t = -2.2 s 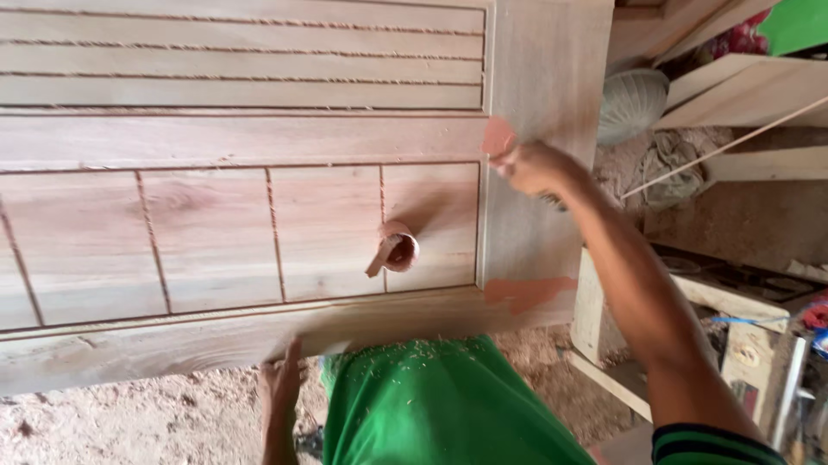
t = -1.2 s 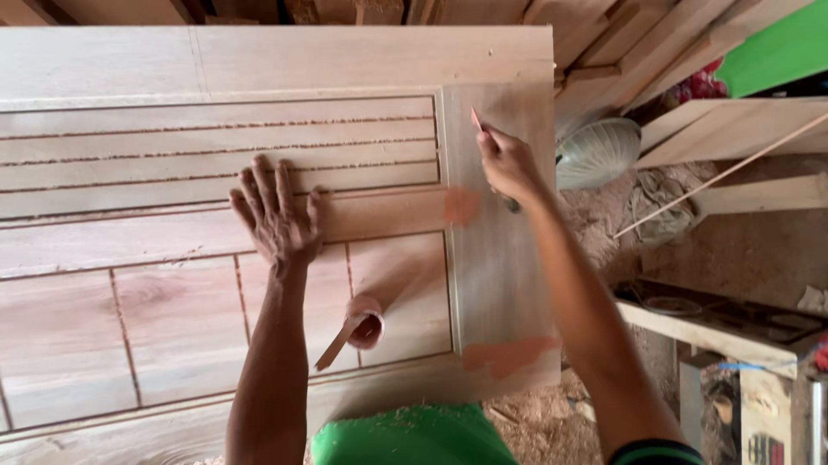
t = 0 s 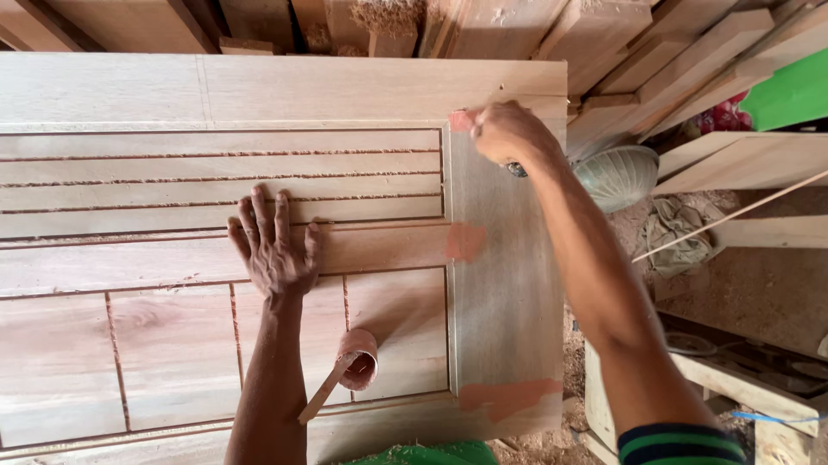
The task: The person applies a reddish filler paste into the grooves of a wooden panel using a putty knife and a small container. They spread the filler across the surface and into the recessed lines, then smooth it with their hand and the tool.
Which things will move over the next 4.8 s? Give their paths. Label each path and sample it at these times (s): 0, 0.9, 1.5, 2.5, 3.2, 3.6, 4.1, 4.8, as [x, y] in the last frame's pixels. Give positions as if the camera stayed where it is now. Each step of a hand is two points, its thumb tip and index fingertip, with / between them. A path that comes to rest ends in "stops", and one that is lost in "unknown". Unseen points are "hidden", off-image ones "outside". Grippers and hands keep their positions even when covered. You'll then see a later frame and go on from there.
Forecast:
putty knife with dark handle: [474, 127] [512, 143] [544, 137] [567, 110] [490, 119] [468, 122] [478, 113] [505, 85]
right hand: [475, 135]/[469, 142] [505, 150]/[503, 143] [532, 137]/[531, 133] [599, 111]/[573, 112] [486, 127]/[489, 113] [478, 142]/[462, 127] [504, 129]/[490, 133] [517, 91]/[506, 92]

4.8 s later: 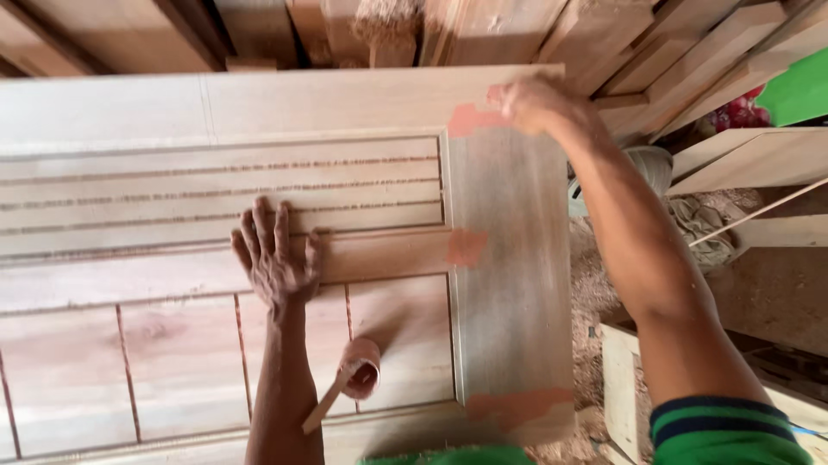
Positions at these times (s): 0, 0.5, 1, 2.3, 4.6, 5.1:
putty knife with dark handle: [502, 98] [518, 97] [532, 112] [499, 125] hidden hidden
right hand: [514, 103]/[504, 105] [545, 102]/[536, 104] [548, 117]/[526, 114] [487, 111]/[488, 116] [407, 270]/[409, 271] [368, 256]/[368, 257]

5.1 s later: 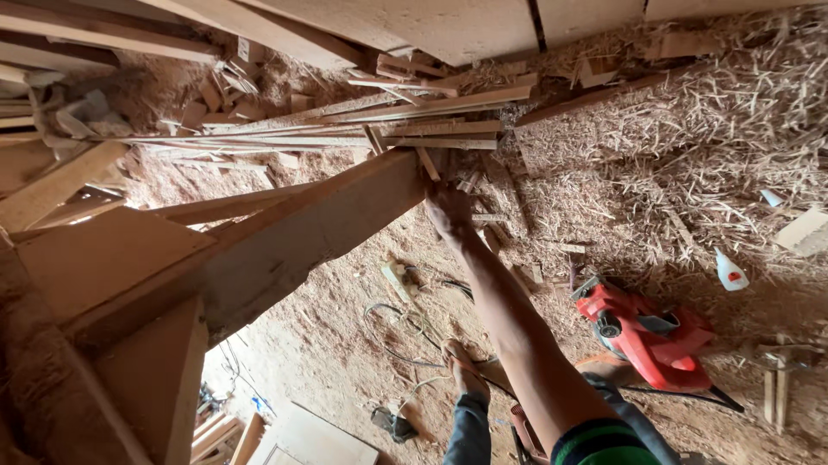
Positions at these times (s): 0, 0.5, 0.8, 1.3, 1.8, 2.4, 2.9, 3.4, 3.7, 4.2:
right hand: [421, 184]/[427, 181] [466, 247]/[468, 240] [576, 334]/[569, 345] unknown

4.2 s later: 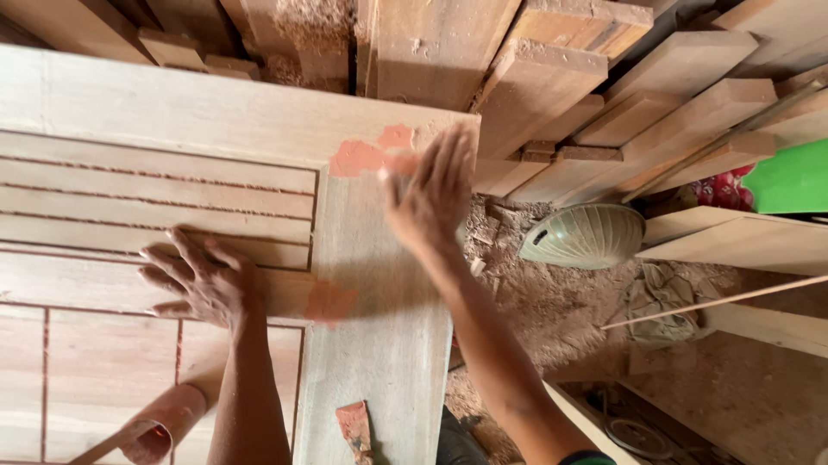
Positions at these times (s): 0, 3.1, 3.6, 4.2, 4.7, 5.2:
small white glue bottle: hidden outside hidden hidden [377, 289] [446, 143]
right hand: [387, 173]/[438, 140] outside outside [412, 394]/[409, 379] [384, 296]/[377, 286] [441, 155]/[447, 145]

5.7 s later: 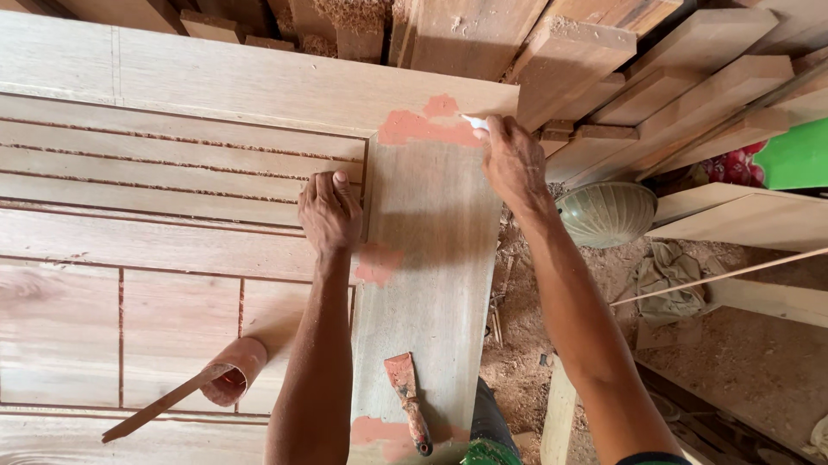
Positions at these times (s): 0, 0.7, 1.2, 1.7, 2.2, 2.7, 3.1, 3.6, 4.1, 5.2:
small white glue bottle: [480, 124] [514, 130] [531, 134] [528, 133] [515, 131] [541, 245] [551, 370] [618, 430] outside outside
left hand: [336, 171]/[341, 185] [337, 172]/[343, 187] [337, 173]/[342, 188] [337, 172]/[342, 186] [339, 170]/[343, 183] [343, 167]/[339, 171] [429, 283]/[442, 278] [634, 444]/[623, 437] outside outside/[573, 444]
right hand: [485, 135]/[489, 128] [521, 140]/[522, 137] [543, 148]/[539, 140] [539, 150]/[538, 139] [525, 137]/[521, 133] [544, 247]/[523, 249] [554, 378]/[539, 357] [623, 444]/[603, 421] outside outside

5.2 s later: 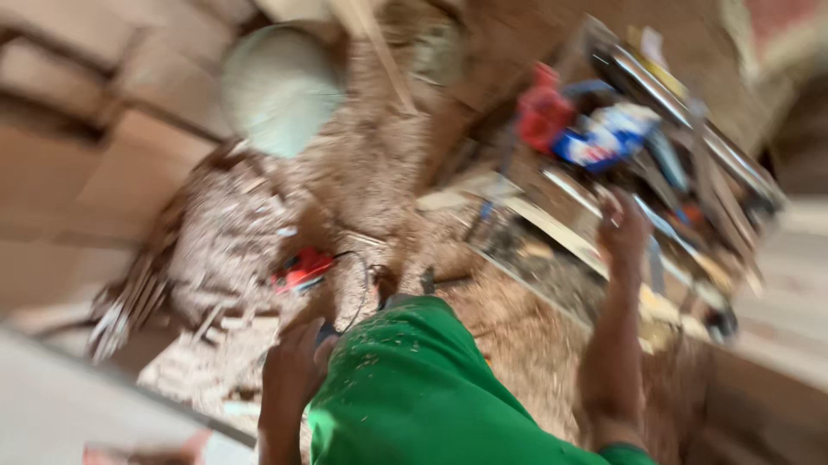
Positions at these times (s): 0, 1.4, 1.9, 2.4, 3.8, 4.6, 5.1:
putty knife with dark handle: hidden outside outside [12, 359] outside outside outside
left hand: [332, 338]/[319, 319] outside [135, 460]/outside outside outside outside outside

